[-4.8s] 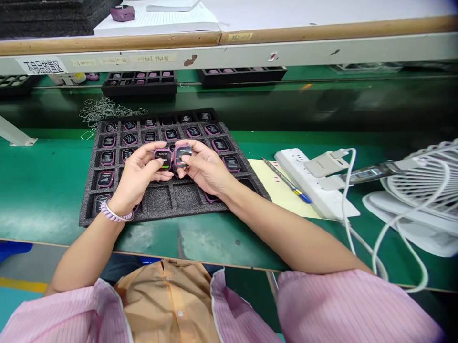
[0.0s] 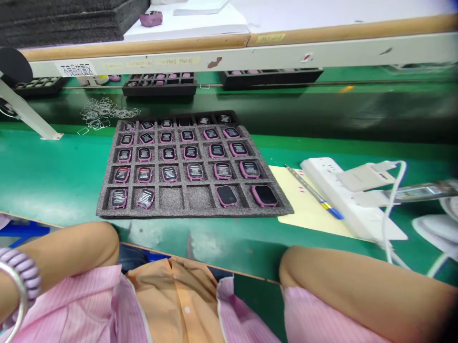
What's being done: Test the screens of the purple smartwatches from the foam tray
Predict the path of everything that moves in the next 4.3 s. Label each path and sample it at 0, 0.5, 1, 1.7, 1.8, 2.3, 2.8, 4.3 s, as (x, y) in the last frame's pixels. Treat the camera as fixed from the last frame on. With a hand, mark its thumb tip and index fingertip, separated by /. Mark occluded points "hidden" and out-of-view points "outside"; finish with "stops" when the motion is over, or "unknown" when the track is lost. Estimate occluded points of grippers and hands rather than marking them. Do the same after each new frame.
purple smartwatch: hidden (177, 44) (206, 68) (210, 77) (209, 76) (195, 71) (173, 56) (173, 60)
purple smartwatch: hidden (282, 36) (257, 62) (261, 68) (261, 67) (251, 63) (258, 59) (248, 69)

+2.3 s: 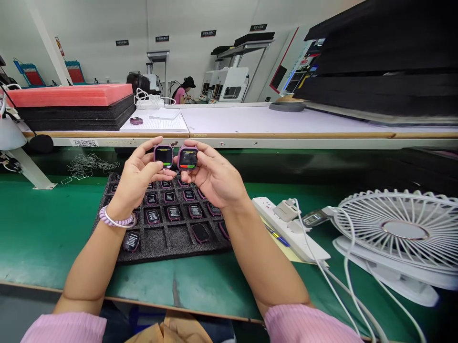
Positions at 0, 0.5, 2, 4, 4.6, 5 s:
purple smartwatch: (164, 157) (153, 149) (153, 151) hidden (166, 161) (167, 163)
purple smartwatch: (188, 158) (194, 153) (191, 157) (232, 147) (185, 160) (186, 163)
left hand: (165, 163)/(161, 137) (160, 161)/(151, 133) (163, 158)/(152, 135) unknown
right hand: (193, 151)/(184, 143) (192, 160)/(190, 140) (189, 168)/(184, 146) (239, 147)/(223, 136) (182, 172)/(183, 147) (183, 169)/(183, 151)

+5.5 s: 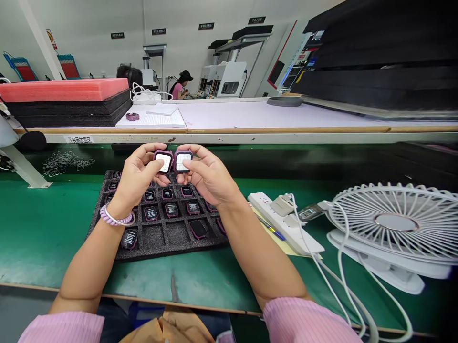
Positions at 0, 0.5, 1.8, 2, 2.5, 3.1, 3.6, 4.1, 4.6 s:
purple smartwatch: (163, 162) (162, 161) (164, 158) (164, 159) (157, 160) (159, 157) (158, 158) (158, 154) (161, 161)
left hand: (170, 163)/(165, 148) (169, 165)/(164, 148) (170, 172)/(167, 144) (170, 170)/(168, 144) (173, 158)/(164, 148) (168, 167)/(163, 142) (164, 155)/(161, 144) (161, 165)/(158, 139) (167, 156)/(164, 147)
right hand: (180, 163)/(179, 151) (179, 163)/(179, 150) (183, 159)/(181, 147) (181, 161)/(181, 148) (185, 153)/(181, 150) (180, 170)/(181, 146) (188, 152)/(182, 147) (181, 170)/(181, 144) (184, 159)/(186, 151)

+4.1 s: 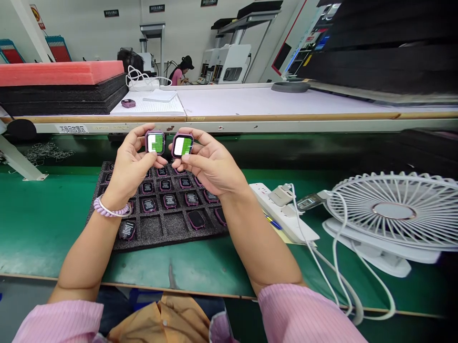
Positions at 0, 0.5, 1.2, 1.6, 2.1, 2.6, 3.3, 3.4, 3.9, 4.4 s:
purple smartwatch: (155, 143) (158, 150) (158, 144) (160, 154) (161, 148) (163, 146) (160, 153) (157, 152) (149, 150) (152, 197)
purple smartwatch: (182, 145) (189, 150) (188, 148) (191, 152) (191, 151) (191, 148) (188, 151) (185, 150) (180, 166) (173, 222)
left hand: (158, 155)/(154, 127) (164, 145)/(160, 136) (161, 156)/(158, 129) (166, 142)/(160, 140) (163, 150)/(161, 132) (163, 159)/(163, 130) (164, 148)/(162, 138) (169, 155)/(163, 139) (163, 155)/(157, 136) (156, 206)/(158, 185)
right hand: (179, 160)/(179, 132) (181, 147)/(184, 139) (177, 161)/(183, 135) (182, 142)/(185, 142) (183, 141)/(185, 140) (193, 130)/(187, 136) (183, 143)/(182, 139) (185, 147)/(180, 137) (181, 183)/(176, 152) (173, 230)/(164, 210)

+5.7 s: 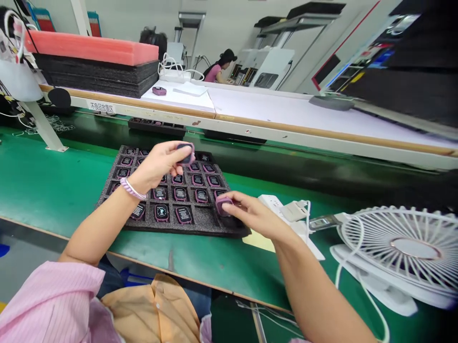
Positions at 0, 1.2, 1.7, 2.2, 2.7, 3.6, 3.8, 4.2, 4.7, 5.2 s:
purple smartwatch: (185, 153) (174, 131) (175, 131) (177, 133) (179, 131) (180, 133) (180, 132) (181, 132) (180, 132) (175, 135)
purple smartwatch: (224, 205) (198, 133) (203, 132) (204, 133) (207, 132) (208, 133) (209, 133) (208, 134) (209, 133) (203, 134)
left hand: (197, 148)/(193, 152) (183, 137)/(181, 117) (187, 136)/(183, 118) (186, 139)/(184, 118) (190, 137)/(186, 118) (190, 139)/(187, 118) (191, 139)/(189, 119) (190, 139)/(189, 120) (195, 136)/(190, 119) (189, 129)/(182, 130)
right hand: (218, 203)/(216, 201) (197, 142)/(195, 121) (202, 139)/(200, 121) (204, 138)/(202, 122) (206, 137)/(203, 122) (207, 135)/(204, 121) (207, 137)/(206, 121) (206, 137)/(204, 122) (206, 136)/(204, 122) (205, 134)/(200, 122)

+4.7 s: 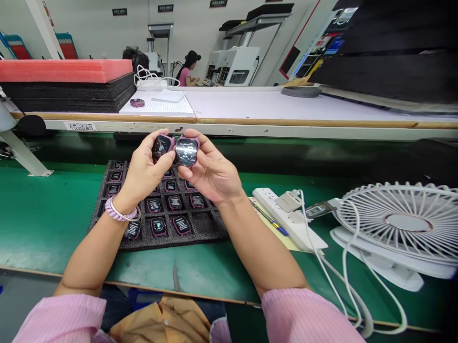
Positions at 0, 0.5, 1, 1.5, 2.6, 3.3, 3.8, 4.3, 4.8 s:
purple smartwatch: (162, 147) (158, 149) (162, 149) (165, 150) (168, 148) stops
left hand: (178, 150)/(170, 133) (170, 142)/(164, 143) (171, 156)/(163, 137) (172, 157)/(168, 140) (174, 159)/(170, 136) (173, 154)/(174, 140) (172, 153)/(174, 140) (172, 159)/(173, 137) (172, 157)/(174, 132)
right hand: (187, 149)/(183, 135) (188, 146)/(181, 133) (188, 154)/(188, 138) (188, 155)/(187, 139) (184, 162)/(187, 138) (186, 151)/(188, 141) (187, 158)/(186, 140) (189, 156)/(188, 138) (191, 155)/(190, 136)

